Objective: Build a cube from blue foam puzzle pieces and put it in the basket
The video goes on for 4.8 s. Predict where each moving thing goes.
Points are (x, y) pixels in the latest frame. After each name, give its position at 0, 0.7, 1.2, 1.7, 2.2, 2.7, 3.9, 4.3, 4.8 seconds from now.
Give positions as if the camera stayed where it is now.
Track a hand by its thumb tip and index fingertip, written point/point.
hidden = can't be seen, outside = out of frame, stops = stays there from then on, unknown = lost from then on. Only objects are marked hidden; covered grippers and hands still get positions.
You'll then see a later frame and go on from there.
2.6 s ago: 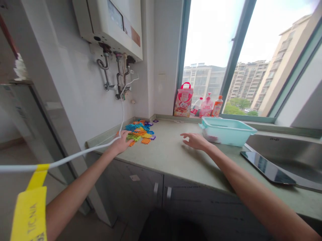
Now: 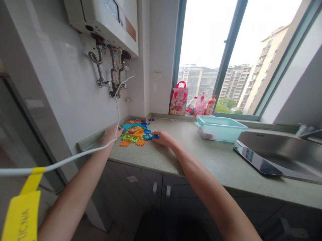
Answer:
blue foam puzzle piece: hidden hidden (146, 138) (146, 138) (146, 138) (146, 138) (146, 138) (151, 141) (156, 146)
left hand: (124, 129)/(121, 130) (138, 129)/(141, 126) (131, 130)/(130, 129) (130, 124)/(129, 123) (144, 118)/(145, 119) (138, 125)/(141, 124) (142, 133)/(143, 132) (152, 141)/(149, 139) (153, 135)/(153, 136)
right hand: (154, 140)/(151, 135) (153, 137)/(153, 131) (152, 139)/(151, 137) (153, 136)/(152, 128) (150, 140)/(148, 139) (150, 142)/(147, 141) (163, 131)/(158, 130) (169, 134)/(165, 135) (167, 132)/(169, 134)

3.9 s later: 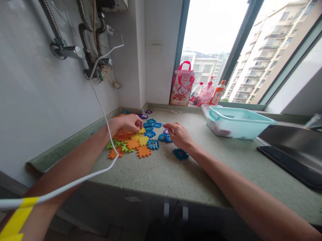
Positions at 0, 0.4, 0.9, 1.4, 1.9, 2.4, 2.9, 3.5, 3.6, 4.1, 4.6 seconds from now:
stack of blue foam puzzle pieces: (165, 138) (165, 138) (165, 138) (165, 138) (165, 138) (165, 138) (166, 136) (174, 134) (176, 133) (181, 132) (181, 132)
blue foam puzzle piece: (153, 144) (155, 146) (165, 146) stops
blue foam puzzle piece: (181, 153) (181, 153) (181, 153) (181, 153) (181, 153) (181, 153) (181, 153) (181, 153) (181, 153) (181, 153) (186, 141)
purple foam puzzle piece: hidden hidden (151, 132) (124, 125) (94, 117) (66, 160) stops
left hand: (140, 132)/(141, 130) (155, 144)/(150, 141) (155, 135)/(155, 135) (131, 101)/(131, 103) (128, 108)/(128, 111) (150, 128)/(153, 124) (149, 131)/(149, 131) (181, 138)/(178, 128) (189, 135)/(182, 124) (168, 116)/(155, 116) (181, 120)/(173, 116)
right hand: (169, 129)/(162, 128) (176, 132)/(170, 133) (172, 129)/(175, 131) unknown

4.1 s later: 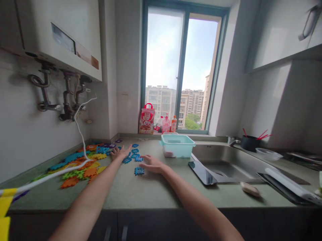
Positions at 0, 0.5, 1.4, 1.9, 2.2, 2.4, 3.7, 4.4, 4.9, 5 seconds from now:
stack of blue foam puzzle pieces: (137, 158) (137, 158) (150, 161) (149, 160) (150, 159) (151, 159) (154, 164) (153, 161) (154, 154) (155, 161)
left hand: (131, 145)/(122, 145) (141, 148)/(138, 145) (139, 152)/(132, 149) (147, 152)/(146, 145) (146, 146)/(146, 147) (144, 149)/(144, 150) (138, 157)/(138, 156) (129, 167)/(135, 159) (139, 160)/(139, 154) (143, 162)/(143, 157)
right hand: (140, 166)/(139, 157) (142, 170)/(143, 155) (146, 168)/(147, 154) (146, 168)/(147, 154) (148, 166)/(148, 158) (148, 166)/(148, 159) (152, 159)/(151, 158) (151, 159)/(152, 158) (153, 158)/(152, 155) (153, 163)/(153, 159)

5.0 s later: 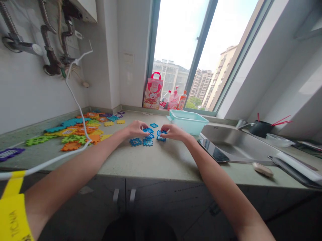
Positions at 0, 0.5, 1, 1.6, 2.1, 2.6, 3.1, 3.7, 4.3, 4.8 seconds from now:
stack of blue foam puzzle pieces: (162, 135) (160, 127) (151, 134) (155, 133) (163, 118) (155, 123) (149, 135) stops
blue foam puzzle piece: (135, 142) (135, 142) (135, 142) (145, 113) (148, 139) hidden hidden hidden hidden hidden
left hand: (149, 134)/(148, 129) (151, 137)/(152, 128) (136, 140)/(132, 138) (148, 122)/(146, 114) (148, 144)/(149, 137) (148, 142)/(150, 133) stops
right hand: (161, 136)/(160, 132) (160, 131)/(159, 127) (150, 137)/(150, 133) (156, 137)/(154, 132) (161, 123)/(163, 119) (153, 129)/(156, 125) (153, 138)/(149, 130) (157, 135)/(156, 133) (150, 131)/(149, 129) (154, 130)/(153, 121)

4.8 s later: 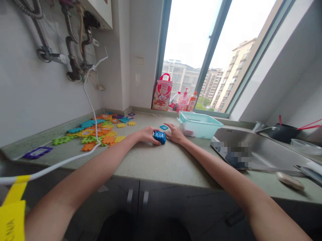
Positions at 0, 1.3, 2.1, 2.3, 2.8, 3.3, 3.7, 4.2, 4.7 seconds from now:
stack of blue foam puzzle pieces: (159, 137) (160, 136) (160, 135) (160, 136) (166, 129) (205, 110) (203, 111) hidden hidden
left hand: (161, 145)/(162, 136) (161, 143)/(159, 138) (147, 133)/(150, 131) stops
right hand: (165, 133)/(164, 124) (161, 132)/(160, 131) (157, 143)/(153, 126) (158, 143)/(153, 133) (166, 133)/(159, 125) (202, 111)/(205, 102) (201, 111)/(205, 103) (190, 117)/(193, 124) (172, 132)/(173, 129)

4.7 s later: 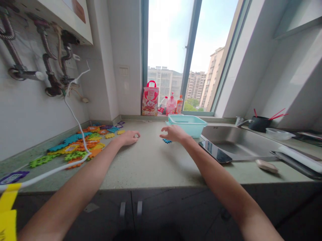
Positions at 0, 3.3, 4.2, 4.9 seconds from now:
pile of multicoloured foam puzzle pieces: (78, 147) (78, 147) (87, 146) (99, 144)
right hand: (161, 136)/(162, 133) (175, 119)/(179, 111) (167, 127)/(163, 117) (164, 129)/(160, 118)

